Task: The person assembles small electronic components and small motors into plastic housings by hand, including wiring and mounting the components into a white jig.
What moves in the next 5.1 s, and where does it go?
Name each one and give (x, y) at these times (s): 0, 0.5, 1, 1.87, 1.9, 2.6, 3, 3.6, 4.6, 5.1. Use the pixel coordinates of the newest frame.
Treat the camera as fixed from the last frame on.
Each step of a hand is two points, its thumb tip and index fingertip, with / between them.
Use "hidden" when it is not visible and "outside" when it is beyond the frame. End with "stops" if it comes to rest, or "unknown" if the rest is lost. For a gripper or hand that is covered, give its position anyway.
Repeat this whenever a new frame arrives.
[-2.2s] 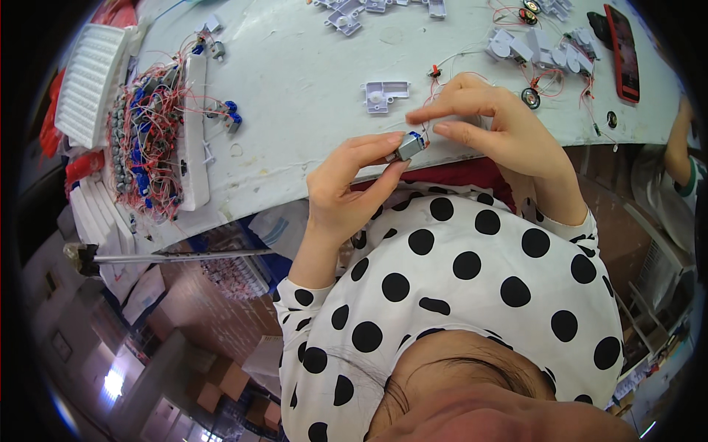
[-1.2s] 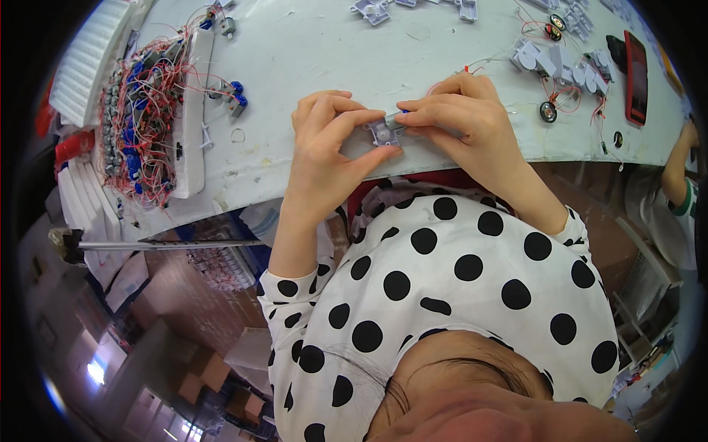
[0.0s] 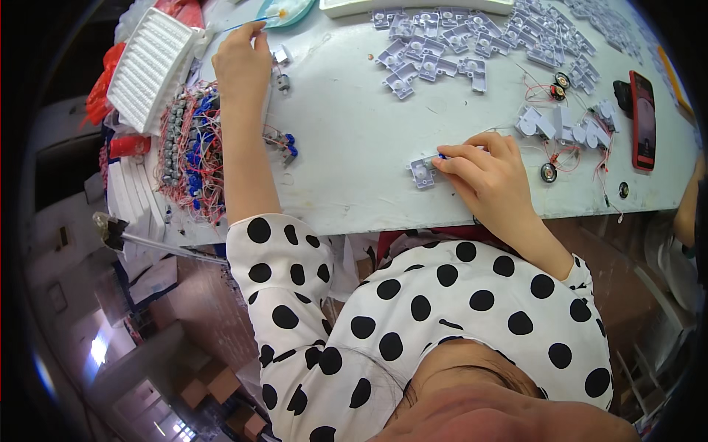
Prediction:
open plastic housing base: (423, 173) (422, 175) (424, 173) (414, 178) (414, 179) (408, 181) (410, 182) (429, 182) (435, 159) (499, 72)
plastic housing cover: (280, 54) (279, 53) (338, 78) (393, 156) (393, 157) (387, 162) (390, 162) (406, 165) (421, 147) (482, 53)
left hand: (262, 32)/(261, 23) (277, 60)/(279, 42) (333, 90)/(337, 70) (394, 189)/(384, 158) (399, 191)/(389, 162) (397, 194)/(389, 171) (401, 196)/(400, 175) (399, 197)/(414, 173) (423, 172)/(421, 142) (477, 81)/(480, 34)
right hand: (443, 174)/(447, 167) (446, 177)/(446, 167) (449, 172)/(447, 162) (468, 167)/(460, 152) (468, 169)/(461, 154) (463, 176)/(459, 163) (461, 179)/(459, 167) (445, 181)/(441, 171) (447, 159)/(445, 142) (500, 90)/(503, 57)

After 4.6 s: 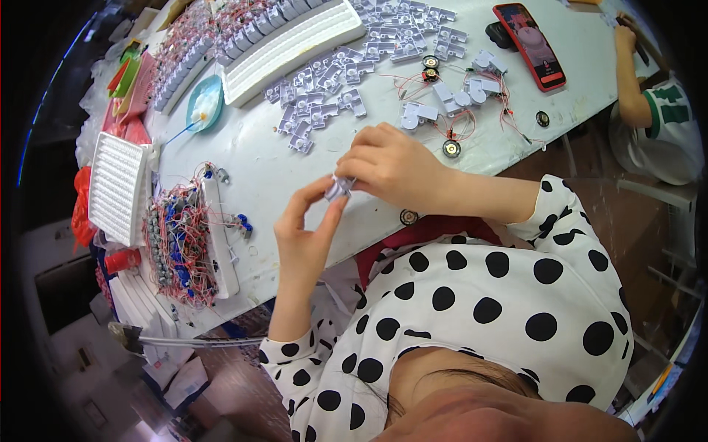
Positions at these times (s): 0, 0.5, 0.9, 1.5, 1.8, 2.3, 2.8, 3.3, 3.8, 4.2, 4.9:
open plastic housing base: (340, 190) (326, 107) outside hidden hidden hidden hidden hidden hidden hidden (213, 79)
plastic housing cover: (335, 185) (319, 95) outside hidden hidden hidden hidden hidden hidden hidden (209, 77)
left hand: (343, 204)/(329, 181) (322, 120)/(305, 86) outside (156, 4)/outside (160, 25)/(156, 18) (170, 22)/(165, 21) (178, 40)/(169, 33) (178, 54)/(167, 46) (177, 63)/(165, 57) (172, 61)/(163, 60) (217, 79)/(205, 75)
right hand: (357, 185)/(345, 173) (344, 115)/(335, 88) outside (248, 52)/(240, 43) (236, 70)/(238, 65) (237, 70)/(238, 64) (233, 64)/(240, 62) (234, 60)/(241, 62) (235, 72)/(242, 63) (238, 50)/(238, 41) (218, 64)/(221, 70)

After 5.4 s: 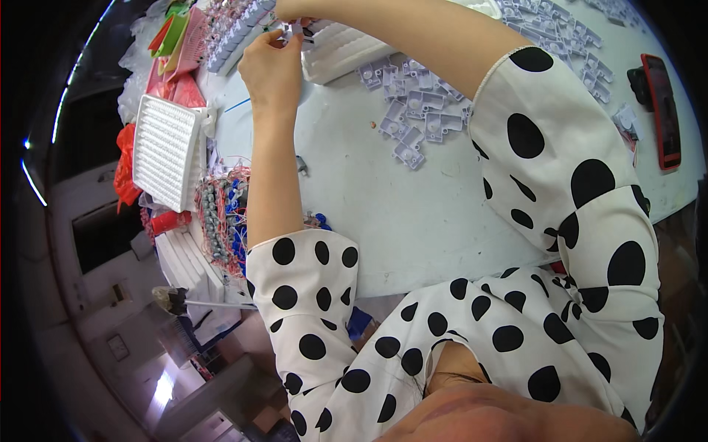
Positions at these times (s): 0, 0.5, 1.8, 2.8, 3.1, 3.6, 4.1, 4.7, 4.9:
open plastic housing base: (293, 34) (280, 40) hidden hidden hidden (298, 41) stops
plastic housing cover: (289, 31) (275, 39) hidden hidden hidden (293, 41) stops
assembled housing with wired speaker: (545, 164) (545, 164) (545, 164) (535, 178) (520, 170) hidden hidden hidden hidden
left hand: (300, 36)/(277, 35) (298, 34)/(281, 36) (275, 30)/(277, 21) (534, 187)/(530, 148) (492, 181)/(493, 138) outside outside outside (236, 11)/outside
right hand: (279, 13)/(282, 10) (274, 28)/(277, 22) (366, 65)/(371, 28) (529, 187)/(527, 164) (516, 179)/(507, 134) outside (328, 14)/(324, 5) (323, 15)/(322, 19) (325, 32)/(317, 32)

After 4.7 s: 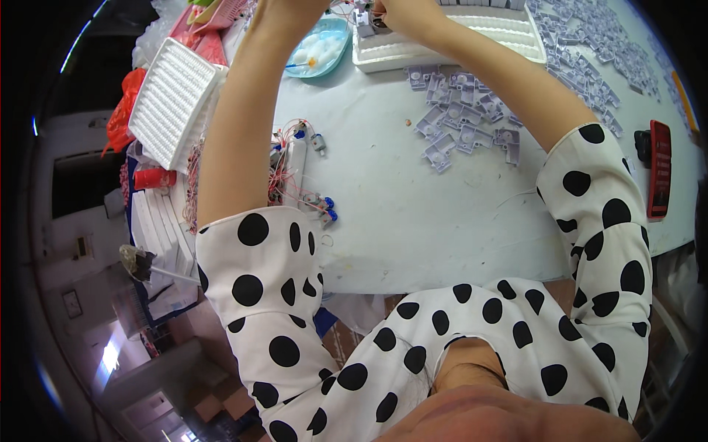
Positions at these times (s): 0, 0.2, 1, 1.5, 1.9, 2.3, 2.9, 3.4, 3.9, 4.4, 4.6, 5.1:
left hand: outside outside outside outside outside outside outside outside outside outside outside (363, 5)/outside
right hand: (383, 13)/(379, 16) (379, 29)/(371, 26) (373, 21)/(374, 20) (375, 22)/(375, 21) (376, 21)/(374, 14) (381, 19)/(380, 13) (378, 20)/(380, 15) (381, 19)/(385, 22) (382, 16)/(384, 16) (390, 24)/(391, 13) (376, 15)/(379, 9) outside

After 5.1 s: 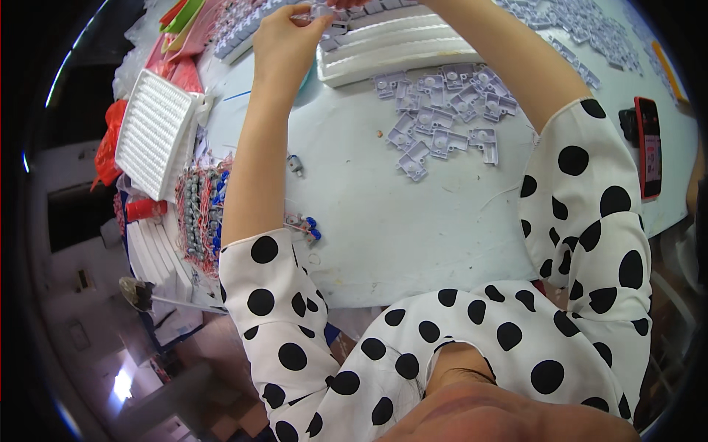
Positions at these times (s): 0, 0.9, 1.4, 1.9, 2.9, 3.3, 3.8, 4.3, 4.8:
assembled housing with wired speaker: (322, 11) (337, 16) hidden hidden hidden (336, 29) stops
assembled housing with wired speaker: hidden hidden hidden hidden (597, 208) (586, 200) (575, 185) (606, 239) (615, 247)
left hand: (323, 18)/(308, 14) (344, 27)/(329, 28) (336, 23)/(329, 26) (338, 26)/(329, 27) outside (547, 182)/(562, 163) (539, 176)/(549, 151) (555, 200)/(578, 181) (533, 169)/(538, 121)
right hand: (325, 2)/(331, 4) (357, 22)/(352, 7) (361, 31)/(363, 20) (325, 9)/(318, 4) (627, 152)/(626, 134) (566, 228)/(570, 212) (553, 179)/(556, 160) (573, 196)/(579, 168) (556, 164)/(542, 105)

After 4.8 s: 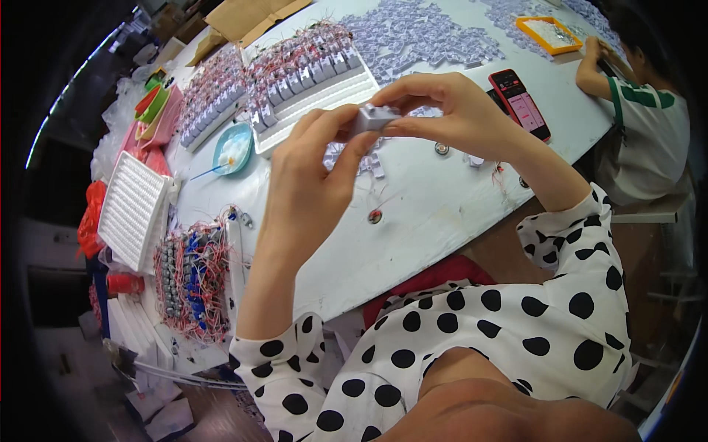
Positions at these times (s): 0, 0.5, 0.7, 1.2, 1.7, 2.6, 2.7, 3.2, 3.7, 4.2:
assembled housing with wired speaker: (375, 117) (328, 95) (328, 93) (336, 147) (366, 151) (305, 142) (279, 141) (224, 55) (215, 41) (210, 47)
left hand: (368, 139)/(360, 112) (323, 124)/(317, 99) (320, 116)/(326, 93) (305, 159)/(290, 123) (296, 197)/(287, 164) (278, 168)/(250, 125) (265, 145)/(247, 102) (219, 95)/(206, 47) (205, 64)/(209, 34) (185, 61)/(197, 45)
right hand: (391, 133)/(369, 106) (350, 102)/(333, 86) (361, 89)/(346, 69) (364, 146)/(346, 128) (392, 149)/(376, 128) (326, 136)/(312, 112) (303, 127)/(291, 105) (248, 42)/(230, 72) (245, 39)/(217, 72) (244, 30)/(238, 31)

